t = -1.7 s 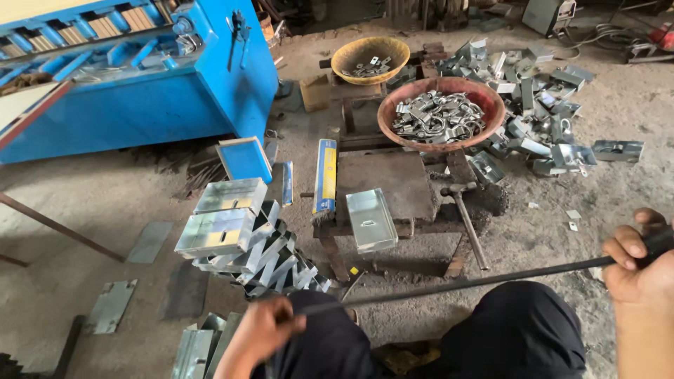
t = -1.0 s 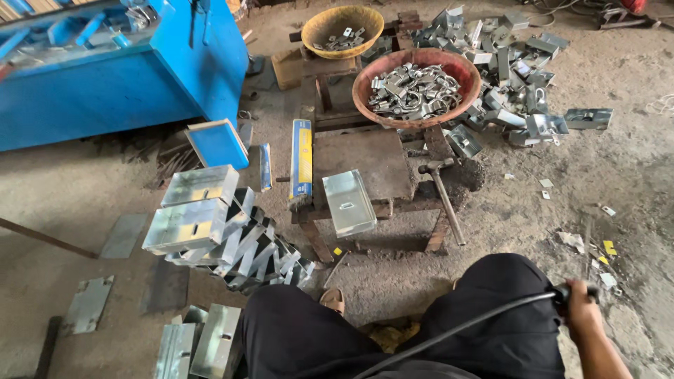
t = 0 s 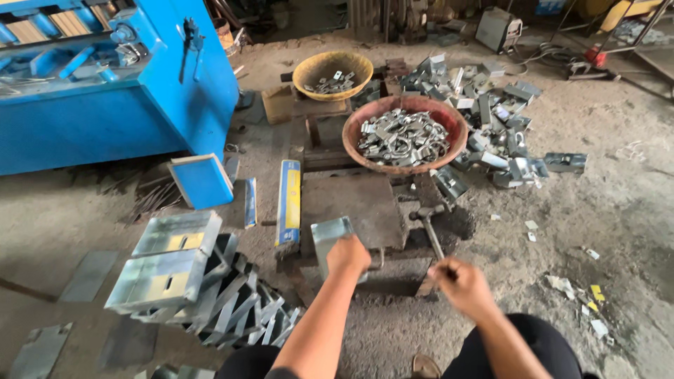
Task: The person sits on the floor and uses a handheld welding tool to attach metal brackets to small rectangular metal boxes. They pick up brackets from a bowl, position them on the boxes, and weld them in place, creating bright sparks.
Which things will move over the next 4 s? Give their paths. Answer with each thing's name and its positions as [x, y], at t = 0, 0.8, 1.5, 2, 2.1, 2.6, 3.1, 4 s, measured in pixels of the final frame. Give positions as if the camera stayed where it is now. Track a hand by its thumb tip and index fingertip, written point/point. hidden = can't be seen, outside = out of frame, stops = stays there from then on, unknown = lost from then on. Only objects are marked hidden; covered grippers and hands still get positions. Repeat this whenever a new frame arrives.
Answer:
shallow slotted metal box: [336, 245] [361, 257] [373, 251] [373, 251] [373, 251] [373, 251] [373, 251] [361, 262]
metal bracket with ring: hidden hidden hidden [399, 155] [400, 161] [400, 294] [368, 272] [360, 247]
left hand: [363, 249]/[356, 248] [337, 242]/[341, 242] [423, 162]/[403, 154] [388, 148]/[389, 153] [377, 163]/[383, 164] [369, 271]/[377, 271] [351, 251]/[358, 253] [358, 226]/[355, 225]
right hand: [431, 273]/[434, 275] [405, 308]/[404, 302] [394, 299]/[392, 298] [417, 267]/[417, 267] [428, 257]/[429, 245] [419, 308]/[411, 313] [410, 282]/[410, 271] [441, 273]/[446, 277]

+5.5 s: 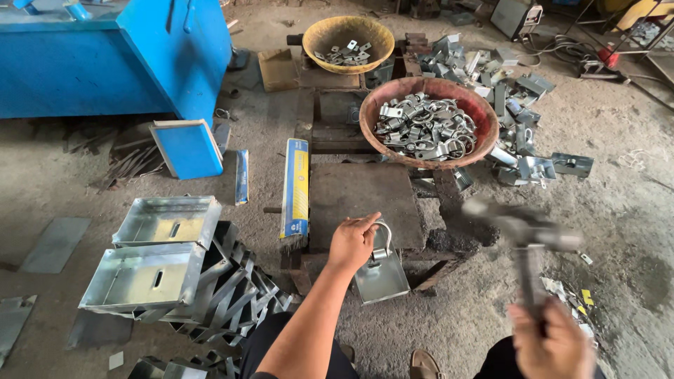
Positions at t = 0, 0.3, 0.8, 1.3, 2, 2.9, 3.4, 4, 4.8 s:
black welding electrode holder with cable: hidden hidden hidden hidden hidden hidden hidden [523, 257] [471, 261]
shallow slotted metal box: [379, 268] [378, 266] [377, 260] [372, 251] [376, 260] [369, 220] [371, 217] stops
metal bracket with ring: [380, 244] [377, 243] [373, 247] [367, 239] [369, 249] [367, 211] [371, 208] stops
ball-peen hammer: [529, 265] [532, 263] [539, 258] [414, 289] [462, 246] [474, 242] stops
left hand: [372, 226]/[378, 215] [369, 224]/[374, 216] [370, 230]/[368, 214] [353, 221]/[349, 218] [354, 230]/[351, 223] [368, 209]/[367, 207] [367, 205]/[365, 201] stops
right hand: [514, 311]/[519, 310] [636, 335]/[634, 315] [531, 304]/[529, 300] [429, 320]/[434, 313] [461, 282]/[464, 286] [556, 300]/[577, 283] [590, 349]/[605, 355] [540, 240]/[524, 237] [456, 279]/[486, 257]

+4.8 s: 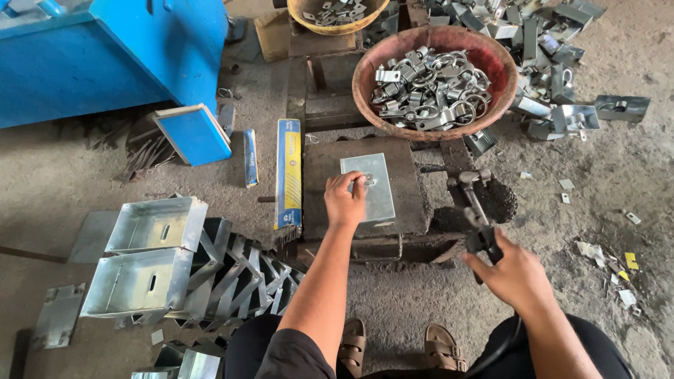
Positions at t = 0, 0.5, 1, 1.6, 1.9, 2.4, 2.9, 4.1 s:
black welding electrode holder with cable: [482, 238] [465, 239] [452, 247] [448, 248] [448, 247] [445, 249] [445, 248] [459, 242]
right hand: [464, 258]/[500, 231] [455, 269]/[480, 220] [442, 272]/[464, 231] [438, 274]/[458, 235] [438, 272]/[457, 234] [435, 276]/[456, 237] [435, 274]/[456, 236] [447, 265]/[471, 229]

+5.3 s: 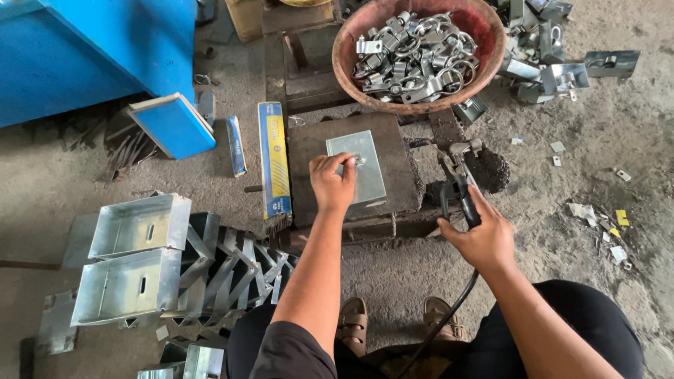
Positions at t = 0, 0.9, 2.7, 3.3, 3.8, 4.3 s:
black welding electrode holder with cable: [461, 197] [462, 198] [448, 195] [462, 189] [496, 181] [600, 178]
left hand: [352, 160]/[349, 156] [352, 160]/[350, 155] [327, 177]/[319, 171] [363, 185]/[353, 174] [356, 156]/[352, 151] [356, 155]/[354, 152]
right hand: [441, 224]/[476, 186] [444, 226]/[477, 187] [442, 208]/[468, 174] [448, 210]/[476, 177] [482, 193]/[505, 174] [577, 189]/[615, 171]

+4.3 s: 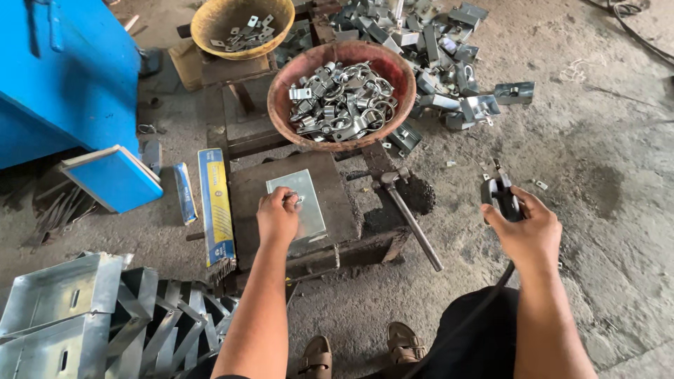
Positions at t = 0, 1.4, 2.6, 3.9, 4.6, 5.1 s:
black welding electrode holder with cable: [502, 198] [465, 207] [368, 308] [378, 323] [376, 298] [364, 313]
left hand: [294, 197]/[291, 195] [275, 227]/[267, 222] [292, 330]/[292, 315] [300, 341]/[302, 326] [283, 331]/[278, 320] [287, 307]/[283, 303]
right hand: [486, 209]/[513, 191] [501, 205]/[458, 199] [368, 324]/[362, 276] [376, 330]/[365, 293] [362, 328]/[367, 272] [353, 345]/[355, 297]

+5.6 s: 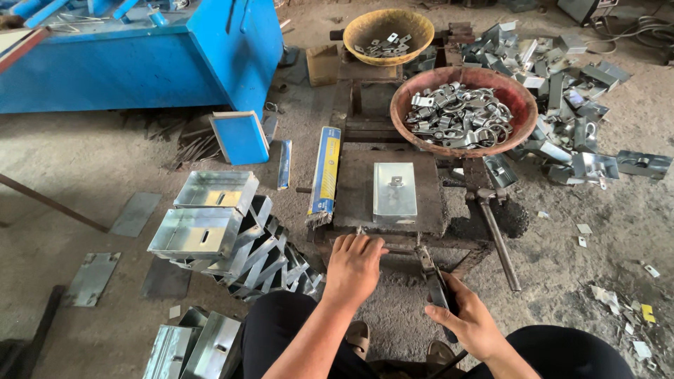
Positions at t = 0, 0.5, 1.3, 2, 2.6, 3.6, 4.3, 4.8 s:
black welding electrode holder with cable: [437, 287] [439, 287] [448, 288] [450, 285] [565, 267] [573, 262] [568, 265] [565, 268]
left hand: [384, 250]/[381, 243] [386, 244]/[388, 239] [392, 259]/[396, 254] [393, 252]/[392, 246] [398, 192]/[389, 174] [399, 185]/[399, 181] [395, 183]/[388, 182] [393, 183]/[390, 175]
right hand: [426, 306]/[429, 279] [427, 305]/[434, 273] [433, 295]/[451, 273] [432, 300]/[445, 269] [591, 255]/[561, 250] [542, 277]/[593, 251] [537, 280]/[585, 254] [537, 281]/[584, 255]

